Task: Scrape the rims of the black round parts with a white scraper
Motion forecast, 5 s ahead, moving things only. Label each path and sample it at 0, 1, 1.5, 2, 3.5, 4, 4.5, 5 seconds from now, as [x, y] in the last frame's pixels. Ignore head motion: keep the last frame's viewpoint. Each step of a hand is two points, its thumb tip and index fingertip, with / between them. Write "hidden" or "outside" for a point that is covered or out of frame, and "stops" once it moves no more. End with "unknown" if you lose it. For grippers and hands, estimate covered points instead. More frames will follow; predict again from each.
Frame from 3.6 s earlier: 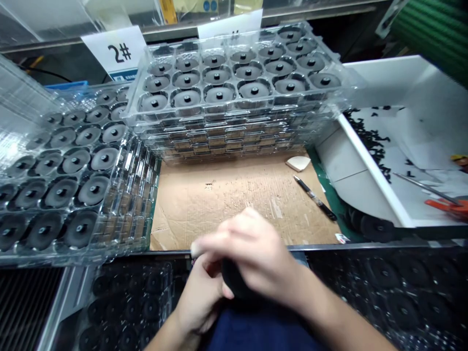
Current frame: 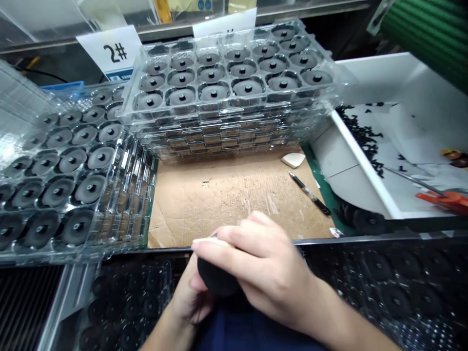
black round part: [217, 272] [225, 262] [222, 273] [212, 284] hidden [210, 257] [213, 252] [203, 250]
white triangular scraper: [205, 242] [237, 236] [224, 248] [176, 254] [198, 253] [241, 212] [244, 219] [220, 224]
left hand: [202, 267]/[219, 227] [205, 278]/[223, 234] [211, 282]/[233, 251] [201, 259]/[214, 227] unknown
right hand: [230, 246]/[207, 241] [258, 250]/[237, 234] [227, 247]/[207, 253] [206, 250]/[186, 248] [216, 255]/[197, 257] [241, 212]/[228, 210] [245, 226]/[229, 216] [228, 218]/[217, 215]

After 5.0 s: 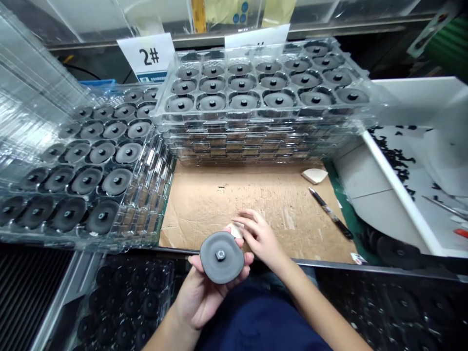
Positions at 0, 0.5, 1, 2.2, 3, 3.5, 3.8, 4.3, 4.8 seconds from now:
black round part: [222, 256] [239, 258] [229, 267] [290, 50] stops
black round part: hidden hidden hidden hidden outside outside outside [318, 278] [225, 251]
left hand: [196, 253]/[226, 237] [244, 281]/[204, 220] [215, 263]/[219, 277] [287, 36]/[293, 29] unknown
right hand: [244, 226]/[233, 221] [268, 267]/[257, 251] [262, 243]/[252, 259] [256, 160]/[242, 181] [238, 179]/[236, 174] outside outside [356, 311]/[308, 248] [247, 251]/[242, 223]

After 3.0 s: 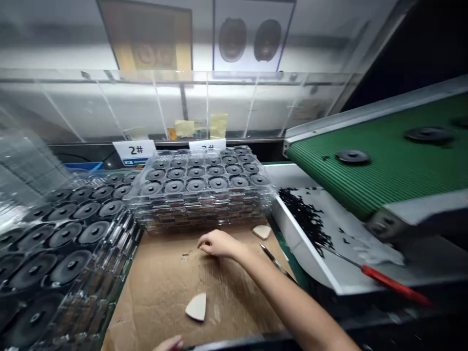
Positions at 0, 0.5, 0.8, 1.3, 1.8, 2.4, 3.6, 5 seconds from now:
black round part: [352, 157] [352, 157] [340, 158] [256, 350] [176, 341] [146, 341] outside outside
white triangular scraper: [197, 307] [197, 307] [197, 307] [197, 307] [197, 307] [172, 320] outside outside
right hand: [197, 246]/[196, 242] [311, 143]/[302, 145] [330, 137]/[326, 140] outside/[243, 314] [198, 335]/[197, 298] [168, 317]/[164, 305] [191, 349]/outside outside

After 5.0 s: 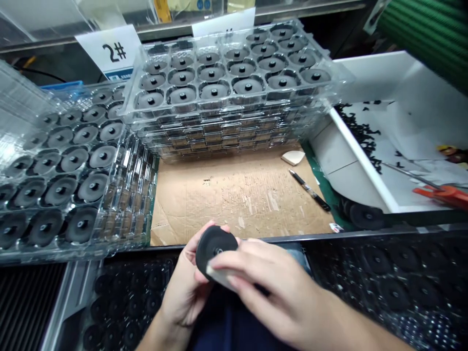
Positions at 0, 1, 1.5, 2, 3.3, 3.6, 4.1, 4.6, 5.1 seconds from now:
black round part: [217, 253] [249, 267] [239, 264] hidden [215, 253] [202, 251] [223, 272] [226, 255] [227, 243]
white triangular scraper: [220, 275] [242, 243] [244, 230] [198, 231] [221, 235] [239, 217] [203, 247] [243, 272] [300, 226]
left hand: [214, 264]/[217, 224] [241, 259]/[246, 229] [233, 272]/[237, 242] unknown
right hand: [235, 265]/[214, 257] [271, 238]/[249, 229] [246, 238]/[221, 240] [234, 232]/[209, 231] [244, 242]/[220, 241] [242, 216]/[231, 211] [247, 246]/[219, 240] [258, 278]/[236, 262] [293, 230]/[281, 209]

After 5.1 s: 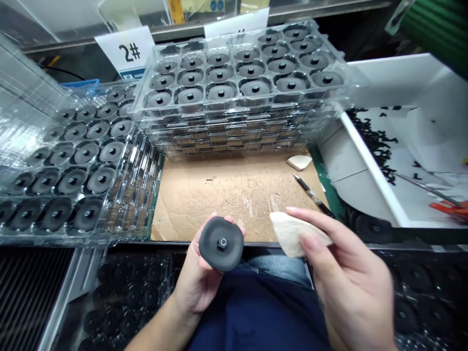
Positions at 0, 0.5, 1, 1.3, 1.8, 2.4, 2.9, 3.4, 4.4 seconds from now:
black round part: [222, 244] [218, 232] [219, 258] [214, 257] [225, 265] [219, 256] [219, 257] [216, 242] [223, 251]
white triangular scraper: [294, 233] [196, 239] [213, 230] [243, 234] [228, 250] [278, 246] [210, 242] [260, 247] [219, 230]
left hand: [215, 258]/[217, 218] [217, 243]/[219, 218] [219, 261]/[225, 234] [209, 261]/[218, 229] [223, 260]/[237, 245] [206, 263]/[224, 227] [205, 265]/[223, 229] [210, 247]/[218, 216] [220, 253]/[229, 219]
right hand: [288, 237]/[277, 215] [221, 255]/[203, 241] [233, 230]/[212, 235] [250, 226]/[241, 222] [238, 250]/[216, 256] [278, 247]/[263, 239] [242, 250]/[218, 246] [268, 242]/[254, 234] [239, 242]/[215, 234]

